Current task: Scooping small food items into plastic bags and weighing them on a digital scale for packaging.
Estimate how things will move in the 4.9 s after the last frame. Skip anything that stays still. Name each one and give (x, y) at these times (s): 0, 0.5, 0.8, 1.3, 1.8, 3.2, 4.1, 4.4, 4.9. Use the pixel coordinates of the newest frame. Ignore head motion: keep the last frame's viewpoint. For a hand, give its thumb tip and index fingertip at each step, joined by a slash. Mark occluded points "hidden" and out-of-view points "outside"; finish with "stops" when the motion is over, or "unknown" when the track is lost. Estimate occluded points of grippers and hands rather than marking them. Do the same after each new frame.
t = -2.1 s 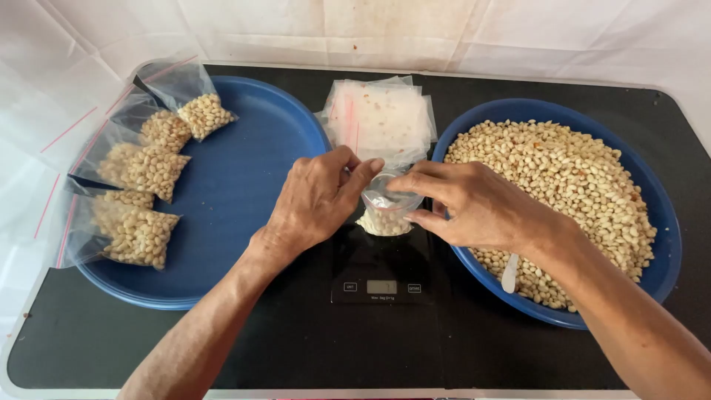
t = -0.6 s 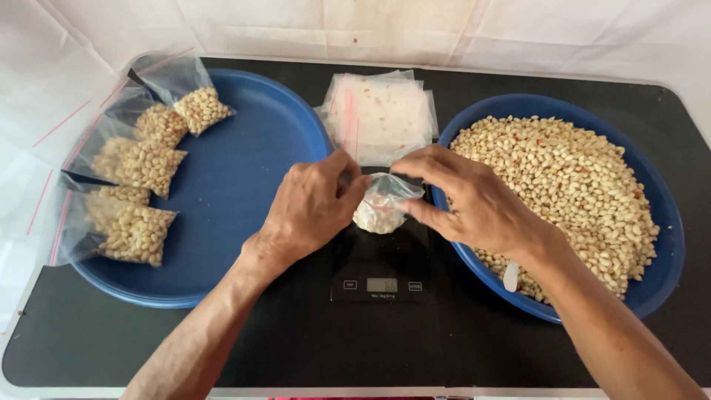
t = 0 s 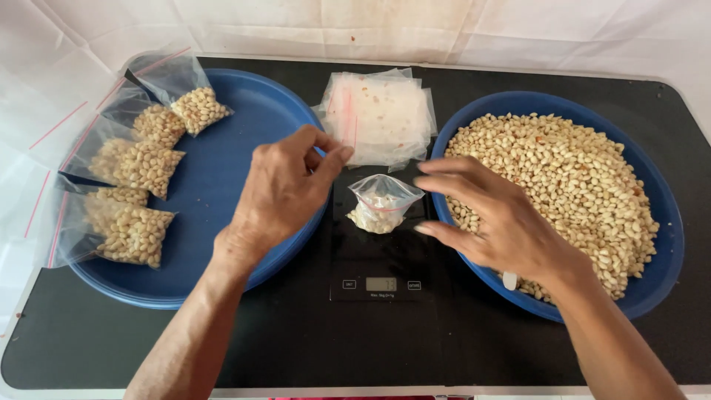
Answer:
small zip bag of peanuts: (381, 206) (381, 206) (381, 206) (381, 206) (382, 240) (378, 213) (382, 217) (375, 215) (374, 217)
metal spoon: (510, 278) (510, 278) (527, 224) (593, 214) (576, 233) (578, 239) stops
left hand: (346, 150)/(335, 157) (306, 151)/(299, 161) (306, 156)/(296, 170) (338, 180)/(329, 173) (376, 260)/(365, 228) (361, 213)/(356, 208) (376, 220)/(381, 192) (359, 220)/(356, 183) (315, 194)/(308, 175)
right hand: (423, 233)/(416, 185) (490, 297)/(486, 262) (522, 270)/(523, 240) (633, 206)/(621, 209) (601, 232)/(588, 229) (393, 184)/(393, 187) (386, 191)/(385, 175) (394, 204)/(390, 177) (480, 210)/(480, 183)

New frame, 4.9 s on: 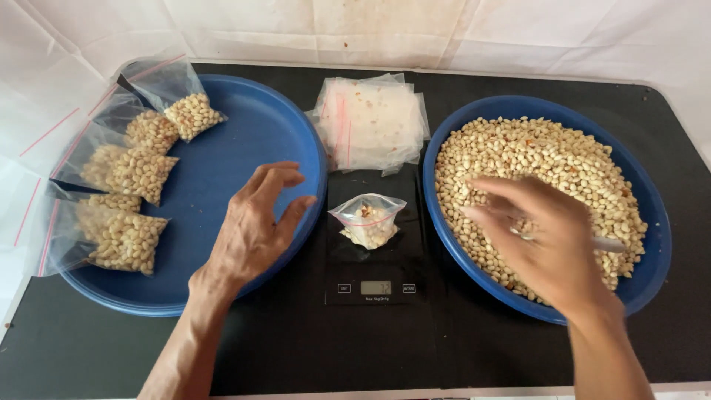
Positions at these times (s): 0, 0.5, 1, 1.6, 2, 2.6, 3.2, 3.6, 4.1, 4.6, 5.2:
metal spoon: (600, 243) (600, 243) (560, 226) (583, 220) (460, 180) (425, 164) (418, 166) (421, 167) (418, 168) (426, 165) (562, 192)
left hand: (308, 200)/(301, 181) (290, 193)/(291, 191) (295, 202)/(293, 198) (296, 202)/(294, 198) (302, 200)/(301, 193) (352, 213)/(356, 208) (355, 213)/(362, 216) (346, 213)/(352, 216) (346, 209)/(357, 202) (320, 190)/(330, 183) (292, 182)/(295, 177)
right hand: (472, 213)/(471, 187) (645, 272)/(670, 257) (579, 222)/(576, 221) (617, 209)/(590, 220) (526, 165)/(511, 168) (482, 142)/(455, 154) (468, 148)/(442, 157) (467, 154)/(441, 158) (464, 152)/(439, 159) (472, 145)/(448, 156) (607, 180)/(586, 181)

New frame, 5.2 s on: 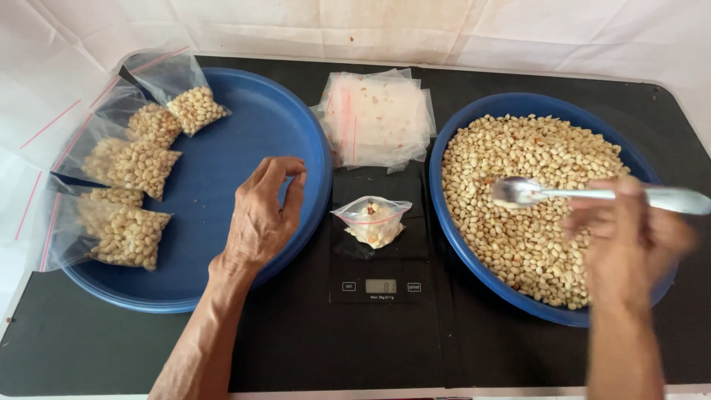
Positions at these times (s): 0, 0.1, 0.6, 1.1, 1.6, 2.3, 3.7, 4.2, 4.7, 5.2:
metal spoon: (594, 194) (607, 209) (596, 213) (528, 195) (423, 206) (400, 197) (444, 173) (470, 171) (510, 178) (560, 198)
left hand: (299, 179)/(302, 174) (299, 178)/(303, 172) (304, 181)/(307, 177) (304, 186)/(307, 184) (311, 195)/(308, 201) (352, 243)/(359, 254) (354, 246)/(353, 246) (341, 227)/(341, 225) (335, 224)/(334, 227) (331, 217)/(333, 226)
right hand: (620, 181)/(598, 182) (626, 202)/(592, 224) (626, 208)/(601, 203) (548, 192)/(519, 182) (432, 210)/(414, 201) (402, 180)/(398, 201) (467, 146)/(449, 159) (495, 149)/(478, 159) (530, 165)/(523, 169) (585, 186)/(571, 191)

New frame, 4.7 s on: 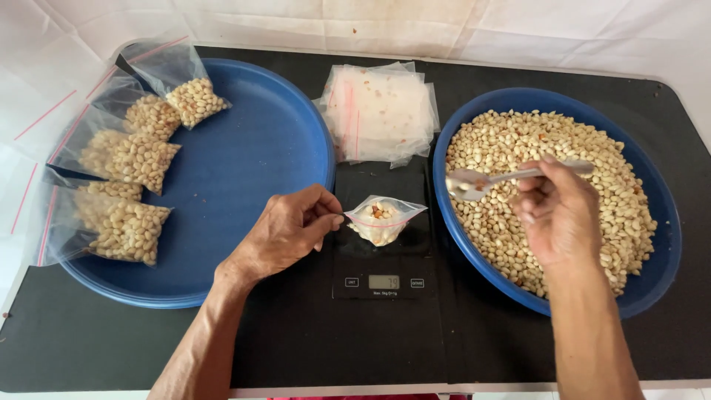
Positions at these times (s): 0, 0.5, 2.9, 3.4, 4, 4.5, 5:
metal spoon: (517, 174) (566, 195) (555, 202) (524, 189) (477, 186) (472, 196) (469, 194)
right hand: (537, 161)/(530, 165) (591, 182)/(577, 188) (585, 186)/(562, 196) (558, 171)/(531, 178) (501, 175)/(477, 179) (491, 187)/(466, 187) (489, 190)/(461, 185)

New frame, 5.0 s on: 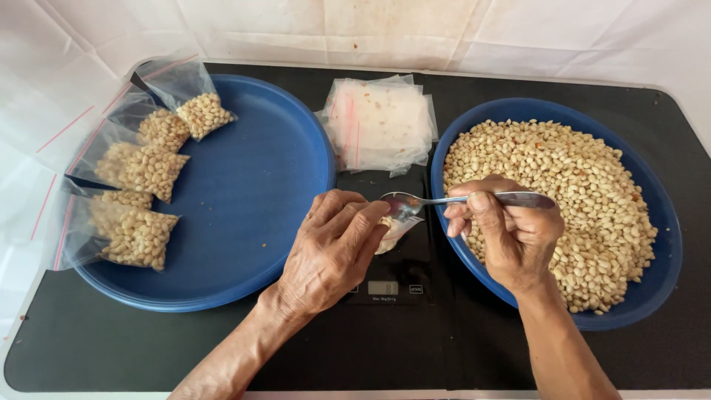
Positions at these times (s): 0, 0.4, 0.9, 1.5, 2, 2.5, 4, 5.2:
small zip bag of peanuts: (390, 232) (390, 232) (390, 232) (390, 232) (384, 232) (385, 217) (386, 225) (391, 229)
metal spoon: (459, 200) (462, 197) (474, 191) (528, 193) (543, 258) (518, 269) (523, 290) (523, 290)
left hand: (383, 222)/(389, 209) (376, 218)/(380, 203) (357, 222)/(350, 198) (360, 249)/(352, 216) (360, 242)/(357, 228) (359, 201)/(361, 202) (362, 227)/(357, 194) (374, 230)/(370, 189)
right hand: (478, 195)/(452, 191) (483, 192)/(456, 191) (508, 182)/(475, 179) (555, 189)/(536, 185) (543, 269)/(540, 254) (497, 300)/(512, 265) (478, 280)/(486, 244) (424, 230)/(420, 196)

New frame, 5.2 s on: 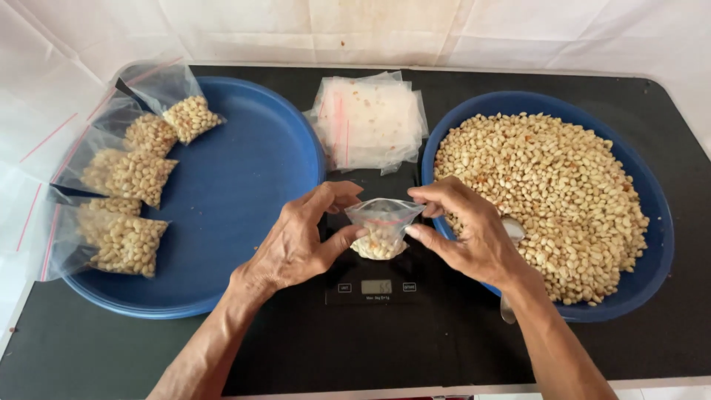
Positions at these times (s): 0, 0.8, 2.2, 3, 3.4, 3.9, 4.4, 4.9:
small zip bag of peanuts: (381, 229) (381, 229) (411, 326) (410, 357) (404, 374) (404, 394) (404, 389) (400, 383)
left hand: (363, 230)/(358, 189) (344, 219)/(338, 197) (403, 330)/(396, 275) (415, 343)/(401, 346) (403, 375)/(392, 371) (394, 388)/(384, 392) (389, 387)/(384, 391) (369, 373)/(368, 384)
right hand: (415, 229)/(410, 194) (424, 235)/(420, 195) (450, 314)/(436, 295) (420, 347)/(415, 329) (418, 373)/(410, 357) outside/(406, 389) outside/(409, 383) (428, 390)/(418, 372)

